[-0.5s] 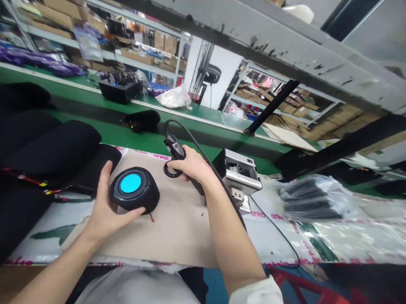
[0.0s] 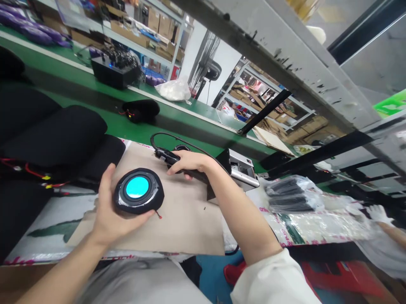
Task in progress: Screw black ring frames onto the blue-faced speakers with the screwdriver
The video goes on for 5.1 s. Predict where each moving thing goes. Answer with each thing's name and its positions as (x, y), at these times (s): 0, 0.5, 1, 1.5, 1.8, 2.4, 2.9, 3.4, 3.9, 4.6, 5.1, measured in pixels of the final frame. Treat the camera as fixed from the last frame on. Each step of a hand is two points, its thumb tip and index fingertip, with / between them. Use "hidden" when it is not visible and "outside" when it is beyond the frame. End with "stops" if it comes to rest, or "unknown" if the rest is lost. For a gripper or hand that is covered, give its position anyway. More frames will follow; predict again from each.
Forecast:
black electric screwdriver: (178, 162) (183, 159) (187, 151) (197, 164) (198, 206) (196, 222) (205, 201) (196, 209) (228, 203) (209, 200) (204, 205)
black speaker with blue face: (138, 193) (139, 194) (147, 197) (152, 195) (151, 197) (161, 215) (157, 218) (160, 210) (172, 208) (177, 209) (176, 209)
black ring frame: (175, 165) (174, 166) (174, 157) (177, 164) (186, 207) (187, 207) (189, 208) (183, 207) (195, 200) (175, 206) (175, 206)
left hand: (151, 206)/(110, 165) (150, 206)/(115, 163) (154, 213)/(138, 171) (156, 222)/(150, 168) (145, 219)/(149, 168) (179, 241)/(172, 190) (161, 247)/(179, 191) (171, 235)/(179, 184) (189, 240)/(183, 177) (191, 248)/(178, 172) (188, 245)/(176, 178)
right hand: (166, 176)/(165, 164) (173, 170)/(171, 158) (184, 165)/(183, 151) (191, 178)/(192, 162) (199, 218)/(194, 204) (190, 233)/(186, 199) (203, 218)/(203, 199) (193, 225)/(193, 200) (204, 224)/(214, 186) (184, 229)/(193, 188) (190, 228)/(191, 190)

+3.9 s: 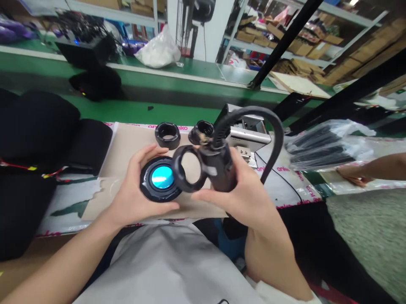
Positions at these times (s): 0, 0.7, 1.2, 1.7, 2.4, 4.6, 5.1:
black electric screwdriver: (218, 165) (194, 165) (190, 171) (190, 162) (391, 154) hidden hidden
black speaker with blue face: (160, 179) (163, 181) (161, 181) (161, 181) (161, 179) (207, 173) (207, 174)
black ring frame: (188, 169) (162, 179) (161, 179) (162, 180) (161, 177) (208, 172) (207, 172)
left hand: (180, 207)/(158, 145) (181, 214)/(153, 140) (179, 212)/(149, 146) (180, 212)/(156, 146) (175, 192)/(165, 154) (220, 190)/(210, 153) (217, 191)/(210, 153)
right hand: (189, 190)/(201, 149) (169, 198)/(175, 155) (177, 195)/(173, 157) (172, 198)/(171, 160) (358, 146)/(377, 129) unknown

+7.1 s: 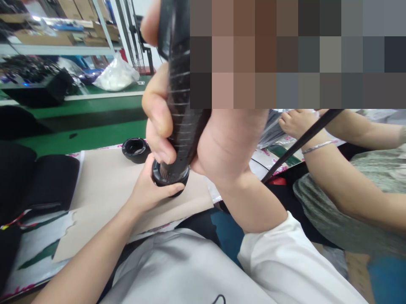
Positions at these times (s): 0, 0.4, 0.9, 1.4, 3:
black electric screwdriver: (184, 89) (178, 96) hidden hidden hidden
left hand: (185, 182)/(168, 154) (186, 184)/(168, 155) (185, 181)/(172, 161) (184, 187)/(167, 154) (188, 193)/(165, 143)

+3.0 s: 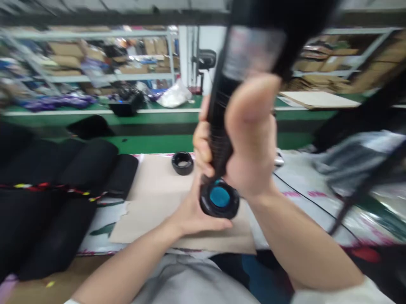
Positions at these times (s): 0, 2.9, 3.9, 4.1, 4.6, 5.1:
black electric screwdriver: (238, 76) (287, 122) (190, 160) (190, 158) (183, 179) (222, 184)
black speaker with blue face: (219, 199) (141, 138) stops
black speaker with blue face: hidden (93, 163) (154, 192) (156, 194) (171, 203) (180, 201)
black ring frame: (183, 160) (183, 160) (177, 161) (168, 161) (165, 195) (179, 199)
left hand: (236, 229)/(215, 165) (105, 172)/(67, 147) (162, 207)/(144, 172) (164, 211)/(147, 170) (185, 219)/(164, 177) (199, 213)/(162, 177)

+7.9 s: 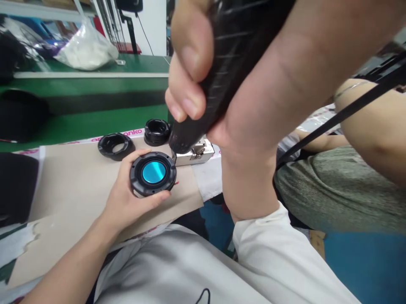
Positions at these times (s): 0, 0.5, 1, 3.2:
black electric screwdriver: hidden hidden (232, 76) (286, 52)

